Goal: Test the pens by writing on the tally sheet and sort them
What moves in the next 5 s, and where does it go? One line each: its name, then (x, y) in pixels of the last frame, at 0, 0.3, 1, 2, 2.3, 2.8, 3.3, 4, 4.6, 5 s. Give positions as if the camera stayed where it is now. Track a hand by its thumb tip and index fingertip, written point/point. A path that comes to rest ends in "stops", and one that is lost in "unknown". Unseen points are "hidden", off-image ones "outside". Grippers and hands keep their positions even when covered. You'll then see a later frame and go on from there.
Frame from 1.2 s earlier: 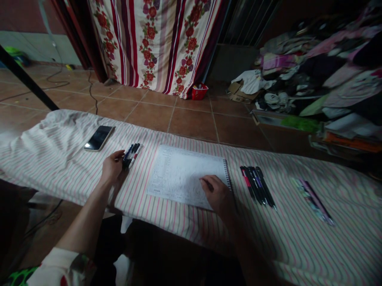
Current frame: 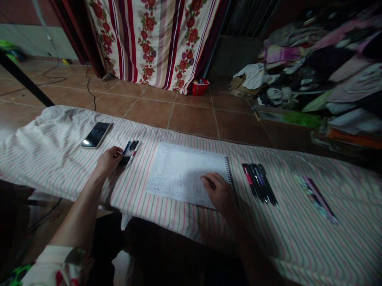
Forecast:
black pen with clear barrel: (125, 153) (125, 152) (126, 152) (128, 151) (127, 150) (127, 151) (131, 144) (183, 159) (197, 167) (197, 168)
black pen grip sleeve: hidden hidden hidden hidden hidden hidden hidden (194, 164) (209, 169) (210, 169)
left hand: (122, 155)/(123, 153) (121, 156)/(123, 156) (122, 156)/(127, 155) (128, 153)/(128, 153) (133, 154)/(129, 154) (132, 157)/(131, 158) (133, 149)/(131, 150) (187, 161)/(185, 158) (204, 170)/(201, 166) (207, 171)/(204, 167)
right hand: (204, 178)/(201, 179) (204, 178)/(201, 179) (204, 178)/(201, 179) (204, 178)/(201, 180) (203, 178)/(201, 180) (204, 178)/(200, 179) (204, 178)/(201, 179) (203, 175)/(202, 171) (219, 170)/(215, 170) (219, 170)/(216, 171)

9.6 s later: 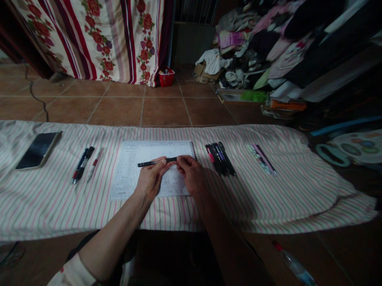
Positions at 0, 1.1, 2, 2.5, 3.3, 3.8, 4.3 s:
black pen with clear barrel: (158, 162) (163, 163) (165, 164) stops
left hand: (165, 160)/(164, 159) (165, 167)/(165, 160) (167, 167)/(166, 165) (167, 167)/(165, 166) (165, 167)/(165, 165) (166, 168)/(168, 167) (166, 169)/(168, 171)

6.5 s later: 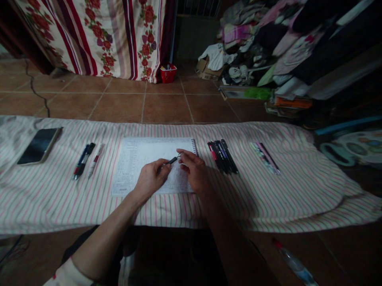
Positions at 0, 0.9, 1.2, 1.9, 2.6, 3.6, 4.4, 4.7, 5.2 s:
small pen tip cone: (180, 156) (181, 154) (182, 154) (185, 154) (186, 156) stops
black pen grip sleeve: (173, 160) (168, 161) (167, 162) (164, 160) (165, 160) (169, 158) (174, 162) (176, 160) (181, 156)
left hand: (169, 165)/(171, 166) (164, 166)/(165, 167) (163, 166)/(164, 166) (160, 165)/(160, 164) (161, 164)/(162, 163) (164, 163)/(165, 162) (171, 167)/(171, 166) (171, 167)/(171, 167) (168, 167)/(168, 167)
right hand: (181, 154)/(177, 150) (183, 153)/(179, 150) (183, 153)/(180, 149) (187, 152)/(185, 153) (189, 156)/(189, 155) (189, 153)/(188, 150) (175, 157)/(176, 162) (177, 155)/(177, 156) (183, 153)/(183, 150)

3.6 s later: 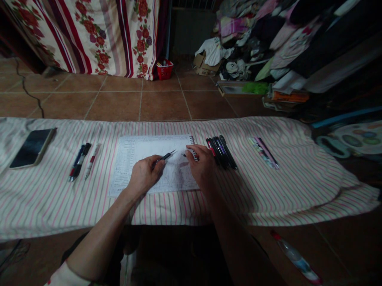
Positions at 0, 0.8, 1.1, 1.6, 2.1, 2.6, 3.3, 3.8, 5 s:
black pen grip sleeve: (167, 156) (172, 160) (174, 158) (179, 154) (184, 150) (190, 148) (189, 152) stops
left hand: (162, 161)/(163, 160) (170, 165)/(170, 164) (169, 166)/(169, 165) (166, 165)/(167, 165) (165, 165)/(166, 165) (164, 165)/(164, 165) (163, 163)/(164, 163) (163, 161)/(163, 162) (161, 168)/(161, 169)
right hand: (187, 151)/(186, 148) (173, 155)/(174, 160) (175, 153)/(175, 154) (181, 150)/(181, 148) (187, 147)/(187, 146) (192, 147)/(193, 144) (192, 154)/(191, 152) (190, 155)/(190, 150) (173, 157)/(172, 161)

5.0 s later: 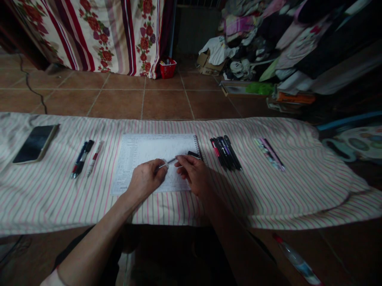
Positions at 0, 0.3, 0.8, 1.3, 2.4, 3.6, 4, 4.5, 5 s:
black pen with clear barrel: (162, 165) (162, 166) (156, 166) (147, 165) (157, 165) (153, 164) (137, 158) (147, 159) (154, 157)
left hand: (164, 167)/(165, 168) (164, 167)/(164, 166) (158, 169)/(158, 165) (147, 168)/(146, 167) (158, 167)/(158, 164) (150, 165)/(154, 163) (145, 158)/(149, 154) (153, 158)/(159, 151) (162, 155)/(167, 148)
right hand: (177, 156)/(177, 160) (179, 155)/(179, 159) (187, 151)/(187, 154) (193, 149)/(192, 154) (180, 157)/(179, 158) (195, 155)/(191, 153) (191, 156)/(186, 154) (188, 156)/(183, 155) (188, 156)/(183, 156)

